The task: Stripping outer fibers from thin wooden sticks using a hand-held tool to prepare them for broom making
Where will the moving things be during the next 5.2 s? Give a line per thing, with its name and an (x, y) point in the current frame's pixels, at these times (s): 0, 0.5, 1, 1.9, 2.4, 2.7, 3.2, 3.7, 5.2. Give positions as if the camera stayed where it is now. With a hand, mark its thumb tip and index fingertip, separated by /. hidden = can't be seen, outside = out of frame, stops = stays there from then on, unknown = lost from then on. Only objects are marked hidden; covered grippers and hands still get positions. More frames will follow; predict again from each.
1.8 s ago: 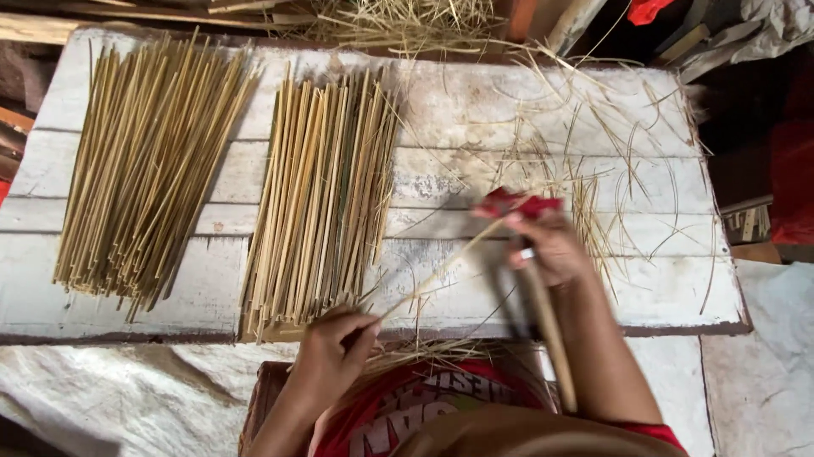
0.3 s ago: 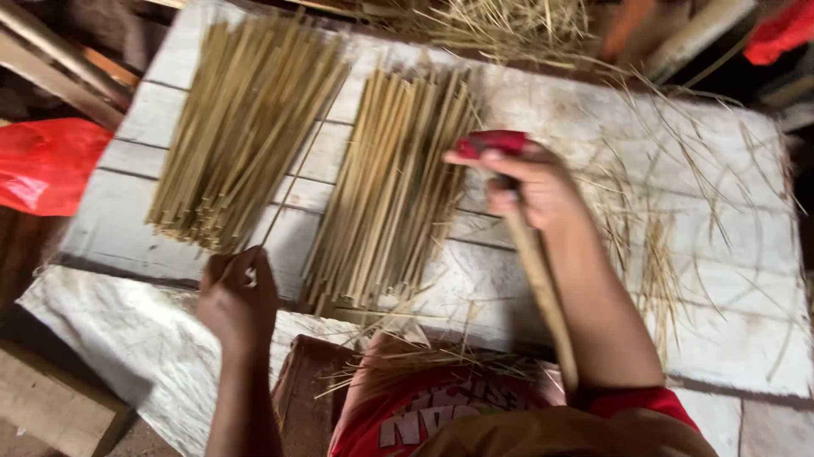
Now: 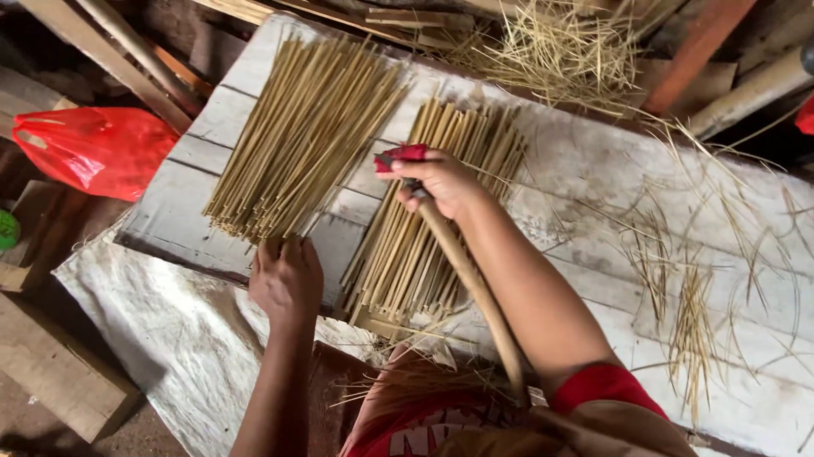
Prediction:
long wooden-handled knife: (468, 277) (484, 265) (665, 414) (604, 439) (619, 404) (585, 415) (667, 409) (752, 394) (696, 398)
thin wooden stick: hidden hidden hidden hidden (560, 299) (575, 296) (565, 296) (573, 295) (578, 320)
left hand: (301, 240)/(298, 242) (305, 237)/(296, 239) (421, 247)/(418, 247) (409, 252)/(404, 249) (484, 339)/(490, 334) (499, 335)/(508, 328) (485, 342)/(490, 338) (485, 342)/(491, 343) (494, 374)/(504, 374)
right hand: (393, 171)/(390, 162) (418, 151)/(417, 138) (660, 310)/(621, 279) (582, 362)/(570, 333) (607, 314)/(587, 278) (555, 328)/(522, 299) (681, 290)/(675, 272) (763, 279)/(756, 235) (653, 308)/(645, 285)

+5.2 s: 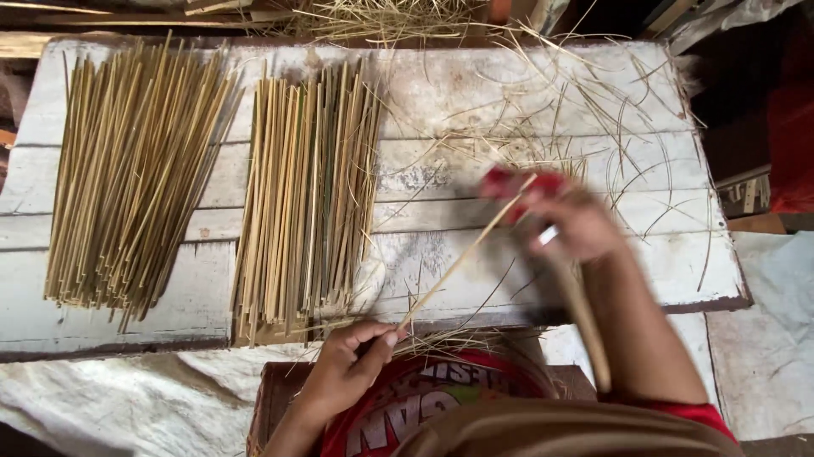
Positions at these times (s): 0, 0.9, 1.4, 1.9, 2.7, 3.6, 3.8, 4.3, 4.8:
long wooden-handled knife: (571, 292) (494, 328) (478, 332) (450, 331) (511, 279) (457, 333) (515, 296) (553, 309) (513, 309)
thin wooden stick: (460, 258) (442, 254) (439, 247) (423, 254) (412, 243) (373, 319) (386, 301) (321, 202) (388, 267)
left hand: (396, 340)/(408, 335) (390, 326)/(400, 318) (383, 317)/(395, 308) (386, 305)/(392, 296) (360, 315)/(356, 299) (386, 311)/(397, 307) (385, 306)/(398, 306) (347, 247)/(368, 244) (387, 318)/(407, 302)
right hand: (516, 222)/(505, 203) (444, 271)/(426, 250) (430, 286)/(405, 263) (416, 286)/(401, 284) (450, 202)/(443, 200) (408, 289)/(391, 273) (474, 211)/(461, 201) (533, 233)/(520, 214) (480, 234)/(460, 217)

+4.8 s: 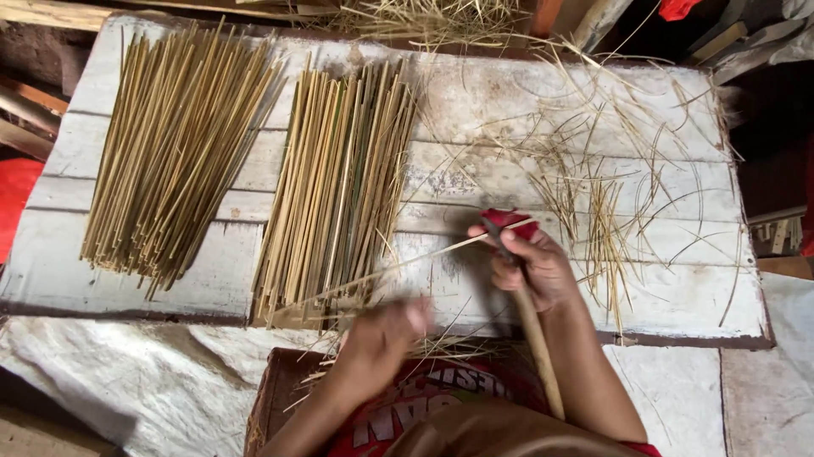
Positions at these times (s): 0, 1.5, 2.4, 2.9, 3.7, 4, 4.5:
long wooden-handled knife: (529, 317) (497, 317) (495, 317) (524, 309) (464, 337) (530, 293) (504, 321)
thin wooden stick: (407, 264) (425, 263) (428, 263) (432, 270) (437, 264) (440, 264) (419, 289)
left hand: (406, 313)/(426, 300) (388, 303)/(389, 295) (376, 318)/(390, 318) (390, 325)/(397, 332) (399, 322)/(411, 309) (397, 319)/(409, 311) (392, 326)/(403, 318)
right hand: (501, 240)/(482, 222) (451, 252)/(434, 236) (447, 256)/(436, 248) (472, 231)/(456, 208) (433, 291)/(412, 264) (482, 218)/(471, 203) (460, 266)/(447, 247)

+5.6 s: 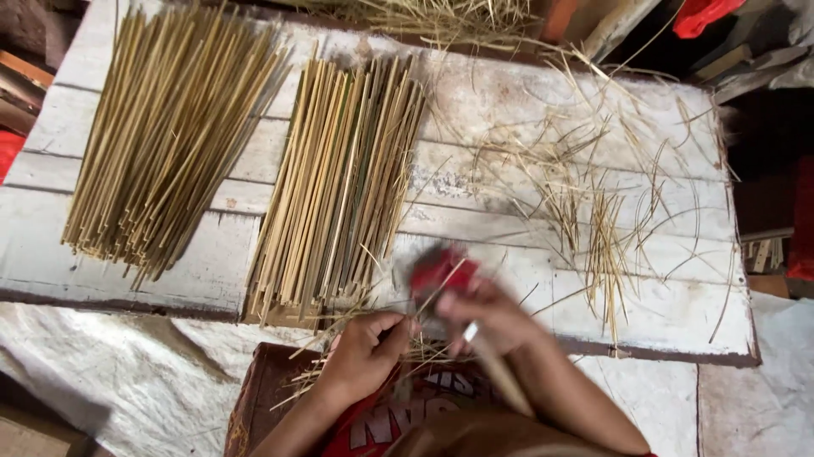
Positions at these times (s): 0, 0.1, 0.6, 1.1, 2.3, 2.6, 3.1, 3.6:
long wooden-handled knife: (486, 355) (485, 348) (576, 315) (547, 318) (494, 325) (469, 339) (553, 308) (455, 283)
thin wooden stick: (394, 325) (413, 316) (476, 272) (443, 277) (386, 304) (389, 302) (337, 339) (226, 203)
left hand: (411, 334)/(422, 332) (410, 331)/(421, 333) (380, 341)/(380, 361) (380, 335)/(384, 337) (387, 311)/(397, 307) (394, 304)/(396, 300) (373, 322)/(377, 315) (248, 165)/(237, 166)
right hand: (454, 294)/(435, 269) (446, 300)/(428, 287) (546, 234)/(533, 209) (510, 235)/(489, 217) (453, 263)/(435, 238) (436, 282)/(420, 257) (538, 228)/(523, 206) (401, 201)/(393, 184)

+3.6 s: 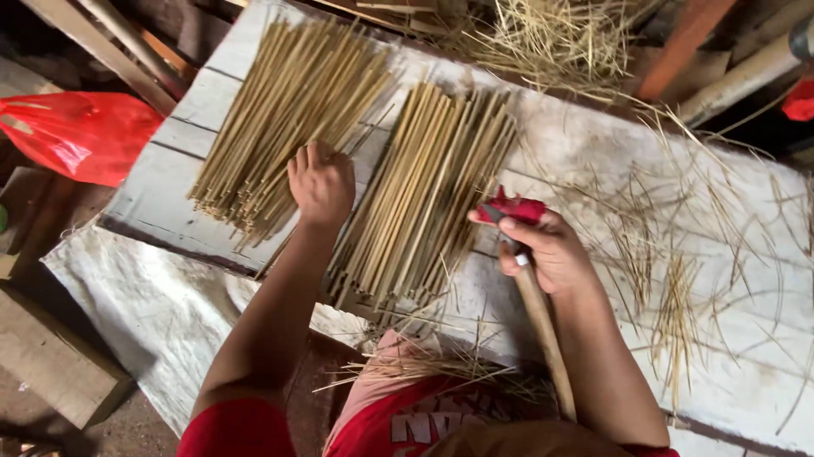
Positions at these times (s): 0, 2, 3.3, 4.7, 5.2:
long wooden-handled knife: (537, 311) (582, 357) (590, 397) (678, 333) (660, 330)
thin wooden stick: hidden hidden hidden (526, 256) (542, 274)
left hand: (347, 168)/(338, 167) (534, 100)/(544, 57) (419, 233)/(411, 235) (450, 319)/(457, 322) (460, 327)/(466, 328)
right hand: (497, 225)/(493, 208) (564, 292)/(545, 286) (571, 323)/(566, 300) (679, 210)/(651, 205) (639, 226)/(618, 195)

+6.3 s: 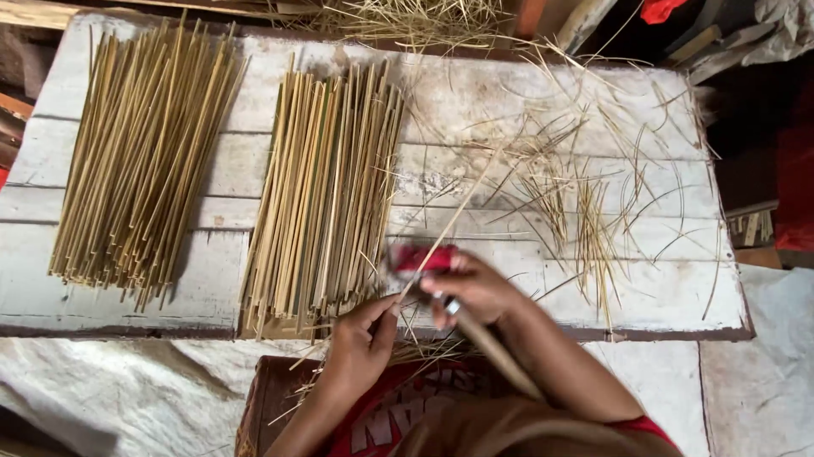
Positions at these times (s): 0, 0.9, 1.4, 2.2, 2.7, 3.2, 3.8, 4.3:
long wooden-handled knife: (476, 333) (564, 289) (577, 274) (513, 305) (522, 307) (508, 316) (514, 329) (542, 331)
thin wooden stick: (445, 234) (444, 231) (450, 237) (442, 241) (440, 255) (413, 288) (387, 337) (235, 230)
left hand: (394, 315)/(404, 291) (384, 321)/(392, 310) (382, 320)/(390, 314) (368, 320)/(370, 308) (369, 325)/(369, 313) (392, 317)/(398, 315) (412, 321)/(415, 328) (278, 243)/(307, 239)
right hand: (425, 281)/(410, 268) (522, 201)/(506, 181) (538, 181)/(518, 153) (455, 234)/(438, 221) (467, 237)/(449, 214) (461, 252)/(441, 228) (475, 258)/(455, 240) (519, 255)/(509, 235)

